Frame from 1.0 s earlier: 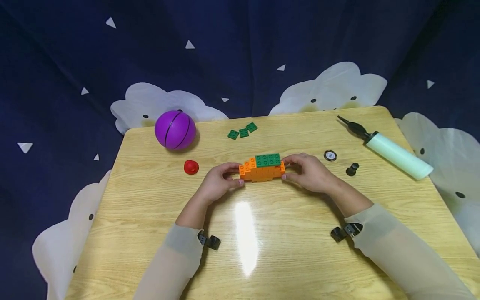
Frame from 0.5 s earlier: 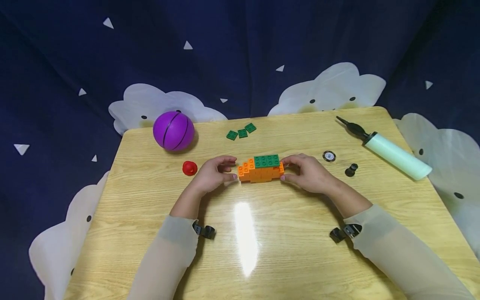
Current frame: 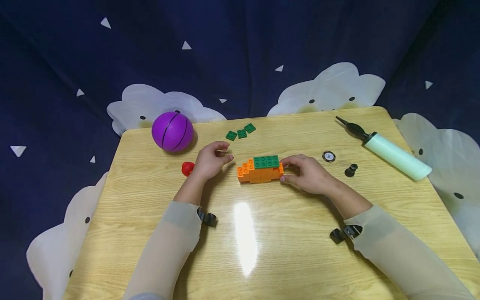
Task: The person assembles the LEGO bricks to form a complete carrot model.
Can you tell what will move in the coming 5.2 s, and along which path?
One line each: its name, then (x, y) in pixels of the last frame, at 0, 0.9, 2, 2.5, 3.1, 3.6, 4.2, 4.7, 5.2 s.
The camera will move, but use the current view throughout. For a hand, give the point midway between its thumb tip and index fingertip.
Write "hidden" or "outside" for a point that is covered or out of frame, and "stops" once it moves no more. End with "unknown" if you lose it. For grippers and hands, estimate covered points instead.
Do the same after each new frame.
small green square LEGO brick: (231, 135) (231, 135) (230, 140) (232, 142) (233, 149) (238, 156) (245, 163) stops
left hand: (233, 151) (232, 137) (230, 140) (233, 143) (235, 150) (239, 156) (249, 164) stops

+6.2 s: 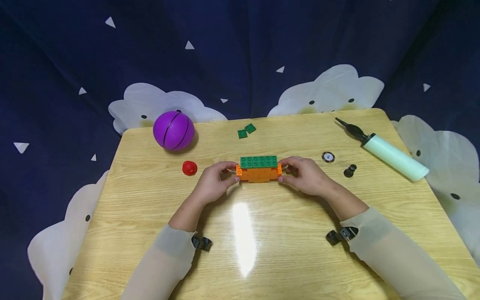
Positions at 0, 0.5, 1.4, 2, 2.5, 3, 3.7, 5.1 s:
small green square LEGO brick: (251, 128) (251, 128) (251, 128) (251, 128) (251, 128) (249, 127) (260, 136) (276, 147)
right hand: (280, 171) (280, 170) (278, 165) (270, 150) (261, 140) (254, 133) (262, 138) (275, 148)

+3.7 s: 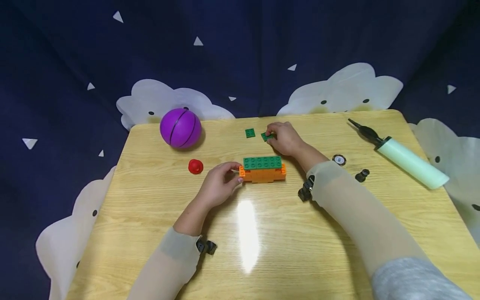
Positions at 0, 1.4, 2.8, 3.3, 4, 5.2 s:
small green square LEGO brick: (268, 136) (285, 148) (282, 160) stops
right hand: (270, 138) (284, 149) (281, 160) (281, 161) (283, 162) (292, 175)

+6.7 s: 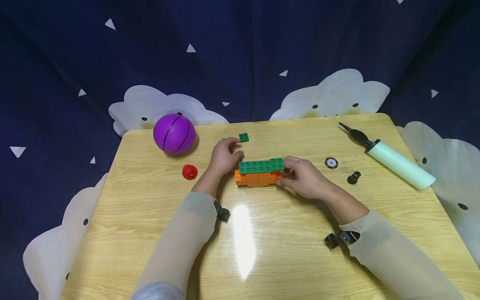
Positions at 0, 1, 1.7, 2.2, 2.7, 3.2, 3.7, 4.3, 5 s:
small green square LEGO brick: (244, 137) (244, 140) (240, 145) (235, 149) (232, 154) (230, 159) (235, 165) (238, 166) (239, 167)
left hand: (243, 146) (247, 139) (244, 145) (240, 149) (236, 153) (235, 159) (241, 165) (244, 167) (245, 167)

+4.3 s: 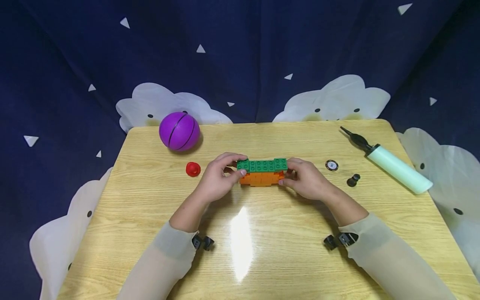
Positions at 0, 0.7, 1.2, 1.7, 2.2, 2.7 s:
left hand: (249, 165) (249, 165) (249, 165) (250, 165) (249, 166) (243, 174)

